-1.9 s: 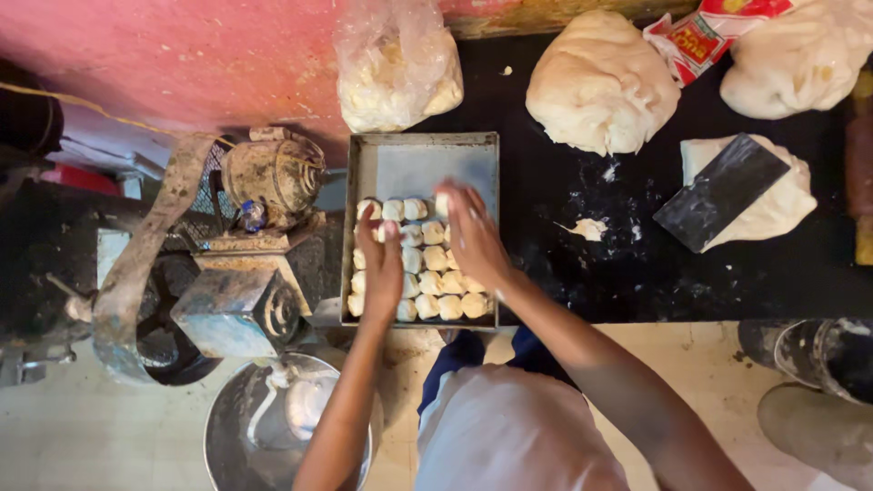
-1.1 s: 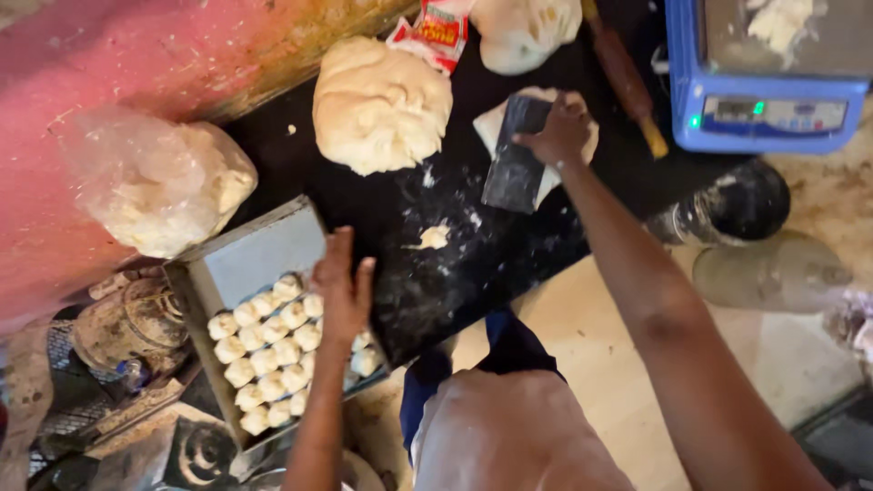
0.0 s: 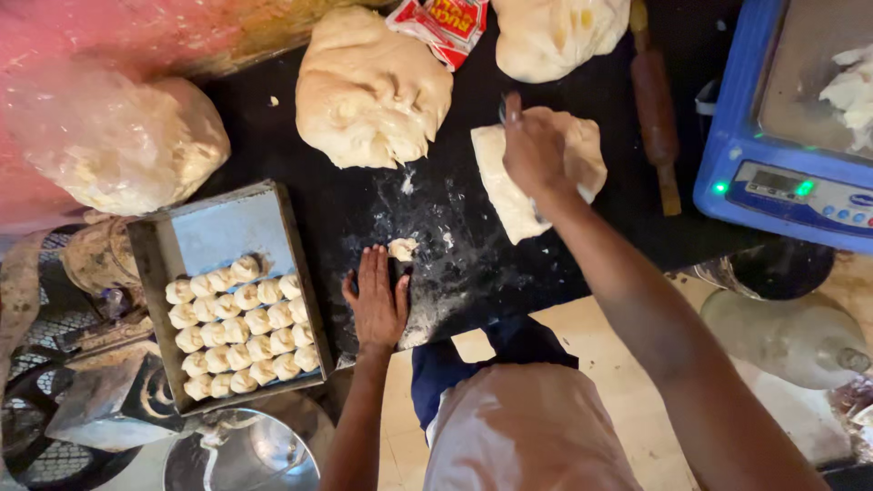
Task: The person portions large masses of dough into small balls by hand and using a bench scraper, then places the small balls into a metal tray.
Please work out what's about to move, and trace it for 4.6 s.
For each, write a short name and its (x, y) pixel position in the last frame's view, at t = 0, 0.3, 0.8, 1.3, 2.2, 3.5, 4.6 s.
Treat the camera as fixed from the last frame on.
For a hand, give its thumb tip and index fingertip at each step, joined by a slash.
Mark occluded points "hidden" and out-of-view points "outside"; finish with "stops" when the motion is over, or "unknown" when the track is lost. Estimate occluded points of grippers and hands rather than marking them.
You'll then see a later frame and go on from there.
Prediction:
dark metal bench scraper: (514, 136) (519, 161) (555, 208) (564, 147) (635, 157) (563, 62) (563, 62)
long strip of dough: hidden (489, 193) (489, 193) (489, 193) (489, 193) (473, 219) (476, 271)
left hand: (403, 276)/(380, 246) (403, 278)/(381, 248) (405, 276)/(381, 248) (403, 276)/(381, 246) (405, 276)/(382, 248) (458, 226)/(444, 201) (424, 282)/(425, 264)
right hand: (517, 138)/(515, 95) (507, 131)/(532, 85) (527, 166)/(546, 142) (540, 108)/(555, 73) (626, 124)/(655, 109) (492, 249)/(486, 222) (443, 328)/(453, 276)

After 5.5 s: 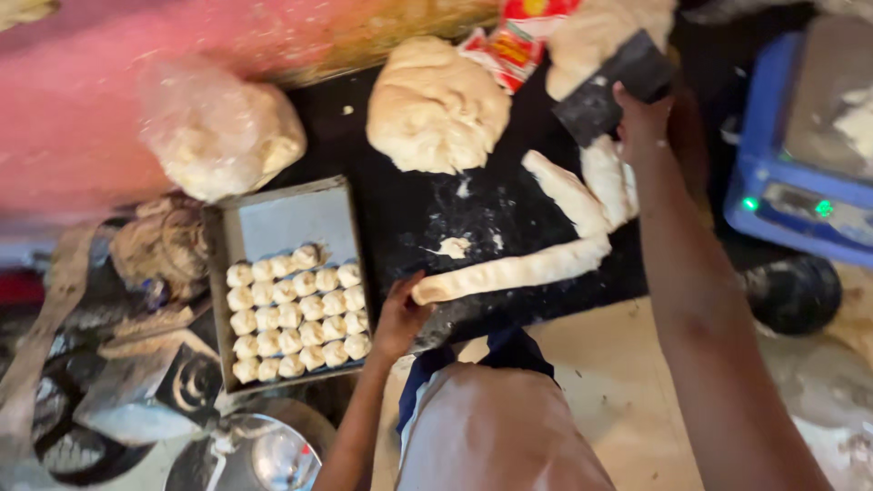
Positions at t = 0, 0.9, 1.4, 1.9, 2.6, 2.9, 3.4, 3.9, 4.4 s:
dark metal bench scraper: (614, 90) (452, 245) (519, 235) (572, 253) (586, 172) stops
small dough ball: hidden hidden (432, 302) (433, 260) (515, 266) (504, 266) (499, 255) (482, 260) (450, 266)
left hand: (433, 305)/(425, 273) (405, 321)/(407, 308) (426, 312)/(421, 301) (438, 271)/(431, 244) (529, 291)/(518, 248) (510, 267)/(511, 243) (516, 270)/(511, 266) (478, 272)/(478, 264) (455, 270)/(454, 246)
right hand: (626, 95)/(638, 88) (434, 243)/(449, 221) (505, 236)/(527, 213) (565, 240)/(597, 194) (545, 279)/(533, 236) (543, 296)/(533, 269) (533, 261)/(524, 250) (497, 261)/(486, 247) (478, 295)/(463, 291)

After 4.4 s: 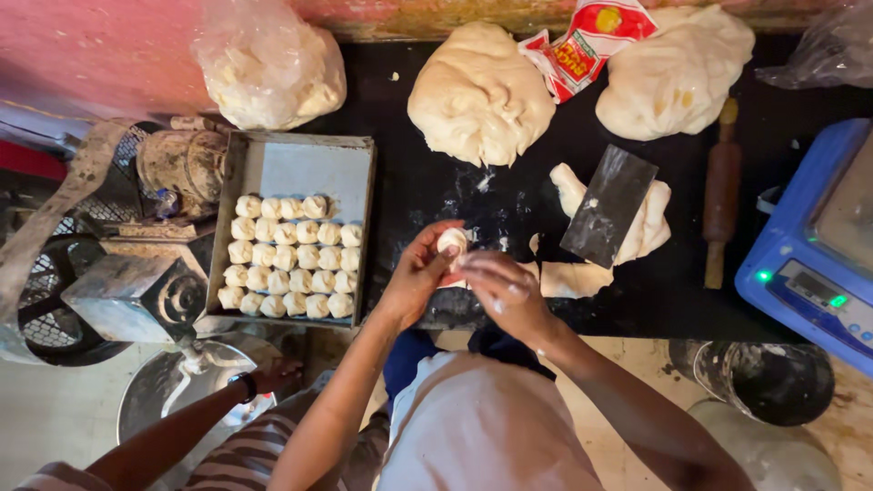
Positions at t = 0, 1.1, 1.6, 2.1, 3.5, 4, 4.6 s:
small dough ball: (453, 244) (346, 204) stops
small dough ball: (471, 267) (471, 267) (452, 256) (453, 240) (474, 235) (434, 243) (390, 238)
left hand: (456, 247)/(462, 224) (323, 208)/(323, 178) (420, 260)/(423, 222) (455, 245)/(469, 222) (467, 247)/(472, 225) (440, 265)/(437, 237) (369, 249)/(379, 217)
right hand: (470, 277)/(457, 269) (355, 176)/(351, 164) (450, 254)/(440, 240) (473, 233)/(473, 215) (478, 237)/(472, 215) (444, 246)/(435, 230) (399, 254)/(382, 245)

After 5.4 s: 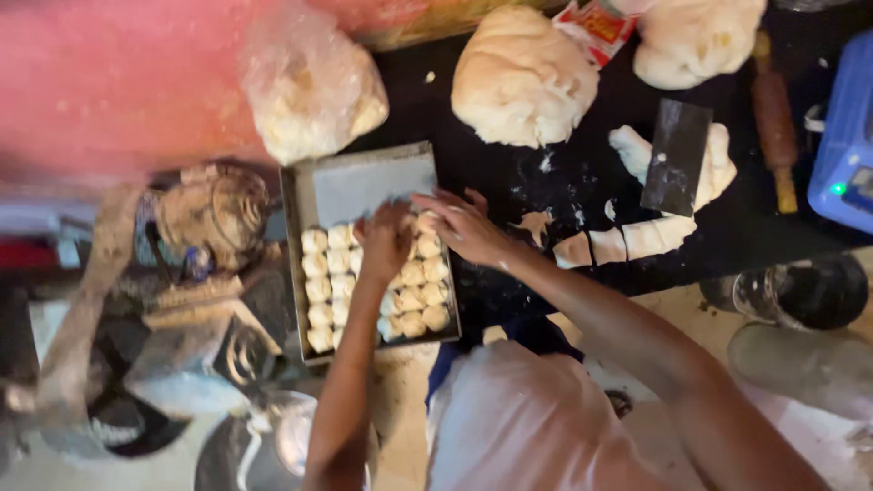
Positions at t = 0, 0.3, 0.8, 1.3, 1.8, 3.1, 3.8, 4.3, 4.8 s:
small dough ball: (573, 251) (574, 247) (530, 241) (568, 211) (625, 206) (571, 225) (313, 211) (320, 206) (320, 206)
left hand: (405, 225)/(406, 208) (440, 217)/(429, 191) (541, 239)/(539, 224) (563, 210)/(565, 190) (616, 217)/(622, 195) (575, 236)/(569, 202) (325, 215)/(336, 196) (388, 191)/(377, 157) (526, 213)/(524, 187)
right hand: (429, 218)/(413, 196) (585, 250)/(587, 222) (610, 222)/(614, 200) (614, 216)/(605, 207) (655, 239)/(659, 213) (606, 252)/(596, 240) (555, 253)/(547, 244) (551, 230)/(547, 207) (543, 234)/(526, 214)

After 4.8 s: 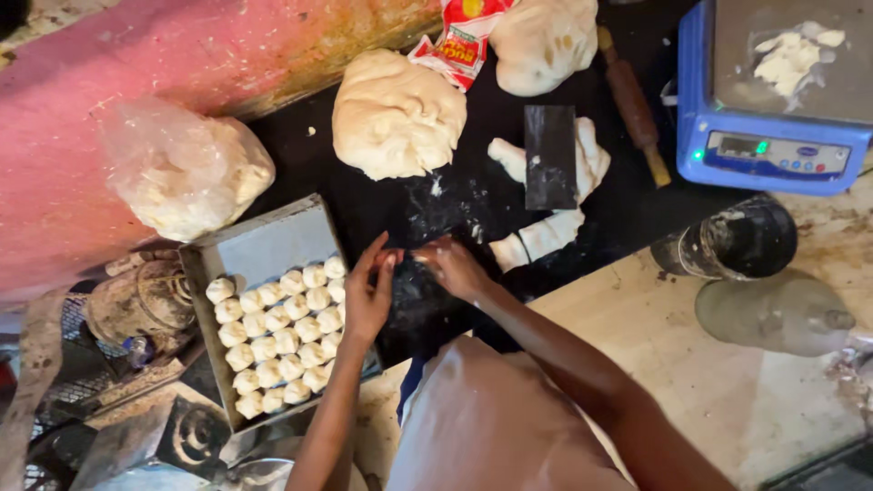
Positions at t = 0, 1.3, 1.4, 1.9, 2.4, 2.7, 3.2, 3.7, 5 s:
small dough ball: (509, 252) (434, 258) (427, 265) (397, 282) (338, 309) (260, 343) (247, 283) stops
small dough ball: (539, 239) (539, 239) (539, 239) (539, 239) (539, 239) (539, 239) (539, 239) (539, 219) (427, 256)
left hand: (391, 260)/(386, 235) (440, 279)/(440, 247) (433, 282)/(424, 265) (376, 301)/(373, 297) (313, 337)/(314, 302) (212, 363)/(218, 329) (282, 317)/(254, 297) (310, 275)/(286, 253) (418, 261)/(415, 252)
right hand: (434, 265)/(413, 251) (454, 257)/(436, 237) (443, 266)/(435, 256) (383, 286)/(372, 273) (305, 310)/(289, 287) (247, 366)/(216, 362) (290, 254)/(276, 239) (534, 242)/(522, 222) (456, 265)/(434, 233)

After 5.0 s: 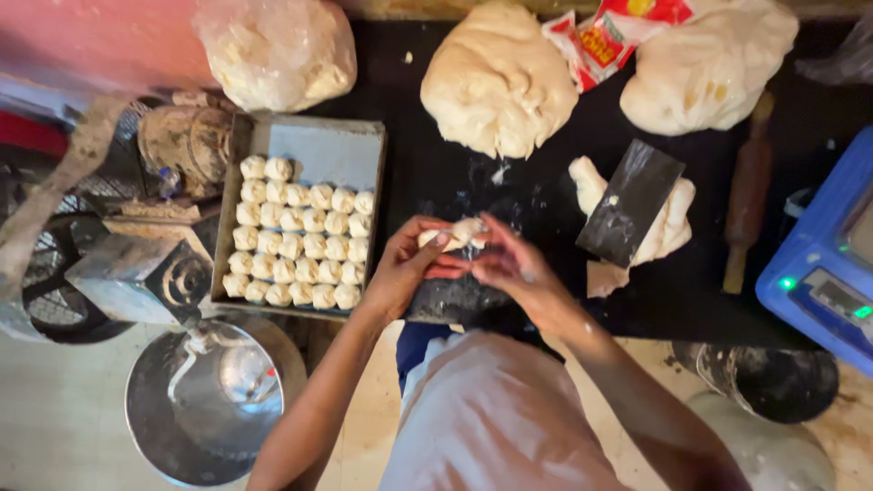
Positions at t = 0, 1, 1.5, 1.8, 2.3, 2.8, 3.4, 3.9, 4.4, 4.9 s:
small dough ball: (454, 237) (388, 240) (353, 241) (338, 227) (309, 234) (311, 172) stops
small dough ball: (606, 278) (606, 278) (606, 278) (606, 278) (606, 278) (606, 278) (562, 275) (456, 249) (461, 253) (452, 257)
left hand: (443, 241)/(445, 231) (368, 262)/(349, 205) (308, 252)/(324, 225) (298, 236)/(295, 207) (274, 249)/(280, 215) (262, 173)/(258, 155) (444, 232)/(446, 209) (457, 259)/(470, 232) (464, 280)/(464, 254) (444, 266)/(446, 254)
right hand: (476, 265)/(473, 223) (371, 252)/(369, 227) (328, 249)/(316, 211) (303, 260)/(287, 243) (262, 244)/(261, 208) (292, 162)/(289, 145) (554, 274)/(570, 270) (471, 274)/(466, 250) (476, 255)/(472, 243) (460, 276)/(461, 235)

